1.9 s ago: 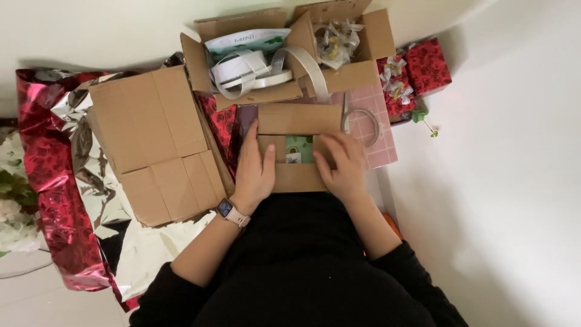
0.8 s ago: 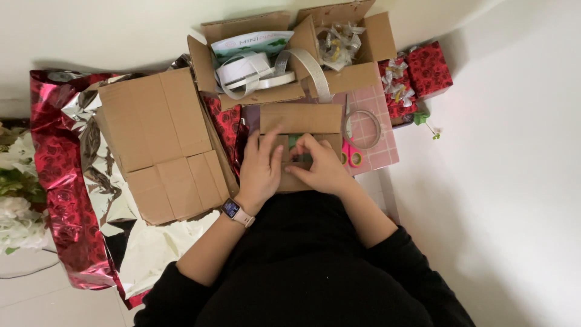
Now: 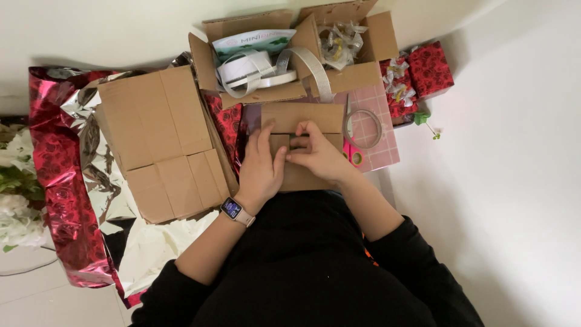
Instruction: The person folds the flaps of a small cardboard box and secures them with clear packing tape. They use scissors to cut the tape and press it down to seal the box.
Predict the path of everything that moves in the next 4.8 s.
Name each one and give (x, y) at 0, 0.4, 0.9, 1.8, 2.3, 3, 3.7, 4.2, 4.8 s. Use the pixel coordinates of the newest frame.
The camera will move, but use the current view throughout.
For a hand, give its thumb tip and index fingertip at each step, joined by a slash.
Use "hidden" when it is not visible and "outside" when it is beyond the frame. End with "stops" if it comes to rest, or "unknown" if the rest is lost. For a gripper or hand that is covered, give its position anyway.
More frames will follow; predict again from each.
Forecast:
small cardboard box: (301, 152) (304, 152) (303, 152) (305, 153) (306, 163) (304, 162) (307, 162) (312, 161) (308, 156)
left hand: (283, 147)/(269, 123) (285, 145)/(284, 125) (284, 141)/(284, 123) (281, 141)/(263, 113) (268, 138)/(272, 123) (267, 142)/(272, 125) (269, 142)/(281, 128) (282, 148)/(295, 134) (282, 146)/(285, 148)
right hand: (289, 159)/(298, 135) (288, 163)/(297, 140) (294, 163)/(293, 136) (311, 151)/(323, 133) (341, 153)/(339, 137) (331, 156)/(333, 151) (344, 157)/(346, 144) (318, 183)/(344, 133) (309, 173)/(316, 137)

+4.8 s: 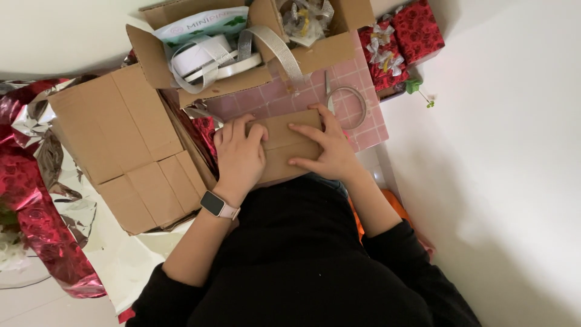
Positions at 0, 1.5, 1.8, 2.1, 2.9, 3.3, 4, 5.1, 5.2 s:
left hand: (258, 139)/(261, 141) (235, 152)/(234, 148) (234, 157)/(234, 150) (233, 157)/(234, 151) (303, 173)/(267, 123) (286, 200)/(269, 121) (282, 184)/(274, 120) stops
right hand: (288, 165)/(291, 126) (262, 191)/(254, 127) (262, 192)/(254, 127) (263, 191)/(254, 127) (273, 178)/(271, 120) (283, 184)/(273, 119) (296, 181)/(284, 132) (294, 179)/(288, 148) (294, 179)/(289, 148)

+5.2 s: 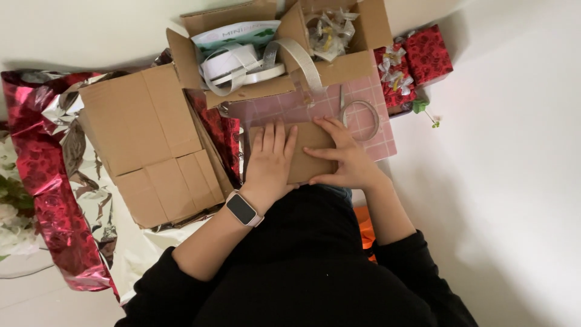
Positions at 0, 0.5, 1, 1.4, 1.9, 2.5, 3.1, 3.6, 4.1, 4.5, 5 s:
roll of clear tape: (360, 121) (360, 121) (360, 121) (360, 121) (360, 121) (342, 140) (322, 148) (323, 140) (316, 148) (321, 151) (320, 146)
left hand: (292, 190)/(293, 128) (295, 189)/(295, 127) (303, 191)/(294, 128) (316, 187)/(294, 127) (311, 164)/(314, 131) (328, 175)/(326, 129) (326, 181)/(328, 125) (325, 184)/(320, 119) (316, 177)/(320, 118) (324, 184)/(327, 125) (318, 180)/(318, 119)
right hand: (307, 184)/(305, 154) (307, 185)/(309, 142) (308, 188)/(309, 142) (320, 172)/(319, 141) (356, 144)/(357, 136) (346, 166)/(351, 163) (334, 170)/(325, 149) (321, 166)/(321, 153) (319, 171)/(313, 168) (326, 170)/(319, 157) (324, 167)/(319, 167)

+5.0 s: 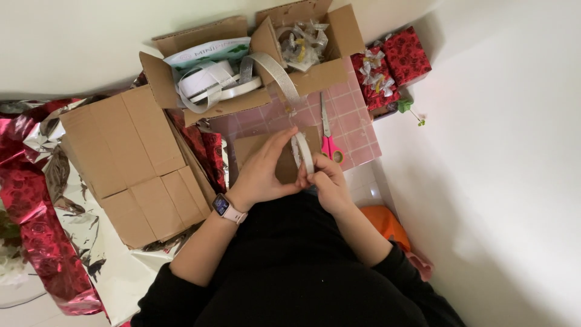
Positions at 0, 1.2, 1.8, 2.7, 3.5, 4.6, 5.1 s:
left hand: (302, 190)/(296, 130) (303, 186)/(299, 129) (300, 180)/(303, 136) (305, 186)/(305, 140) (298, 172)/(298, 132) (299, 172)/(293, 125) (298, 174)/(292, 125)
right hand: (307, 176)/(302, 176) (307, 179)/(302, 176) (306, 174)/(298, 163) (306, 175)/(301, 170) (307, 158)/(298, 150) (308, 165)/(303, 161) (311, 162)/(306, 161)

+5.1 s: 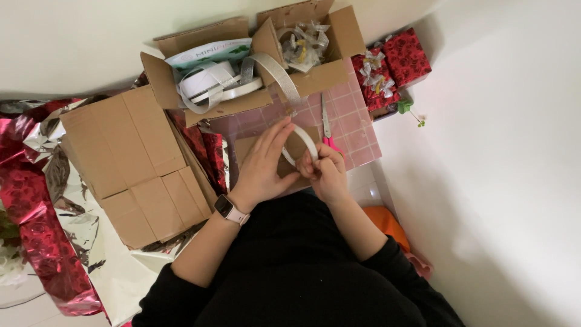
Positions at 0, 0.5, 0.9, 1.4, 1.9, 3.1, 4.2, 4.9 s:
right hand: (312, 163)/(307, 162) (314, 158)/(312, 162) (316, 159)/(313, 162) (317, 153)/(310, 159) (316, 157)/(313, 162) (325, 154)/(309, 150) (322, 145)/(320, 138) (322, 151)/(323, 153)

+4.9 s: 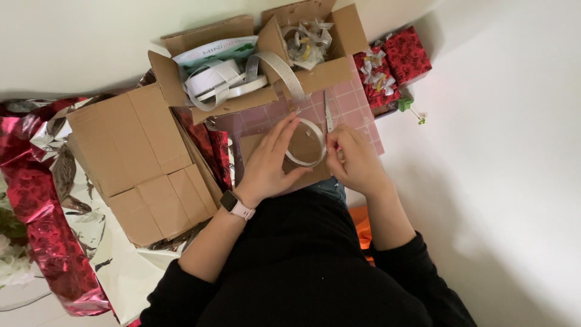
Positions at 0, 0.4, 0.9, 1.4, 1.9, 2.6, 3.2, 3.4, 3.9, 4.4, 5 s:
roll of clear tape: (304, 143) (303, 142) (303, 146) (302, 161) (288, 180) (299, 180) (304, 179) (297, 182) (286, 182) (293, 185) (293, 184)
pink-handled scissors: (330, 127) (330, 127) (330, 127) (330, 127) (330, 127) (330, 127) (330, 127) (330, 127) (330, 127) (330, 127) (363, 130)
left hand: (311, 169)/(300, 118) (312, 170)/(295, 116) (314, 177)/(297, 118) (311, 190)/(308, 136) (295, 186)/(309, 147) (297, 166)/(299, 152) (297, 167)/(298, 140) (300, 166)/(301, 157) (298, 157)/(299, 158) (302, 158)/(305, 158) (301, 157)/(304, 159)
right hand: (327, 146)/(328, 148) (329, 161)/(337, 159) (327, 149)/(345, 143) (326, 151)/(349, 143) (304, 160)/(322, 152) (308, 148)/(323, 149) (305, 148)/(319, 146) (301, 147)/(314, 142) (310, 149)/(318, 140) (337, 159)/(343, 151) (347, 154)/(352, 140)

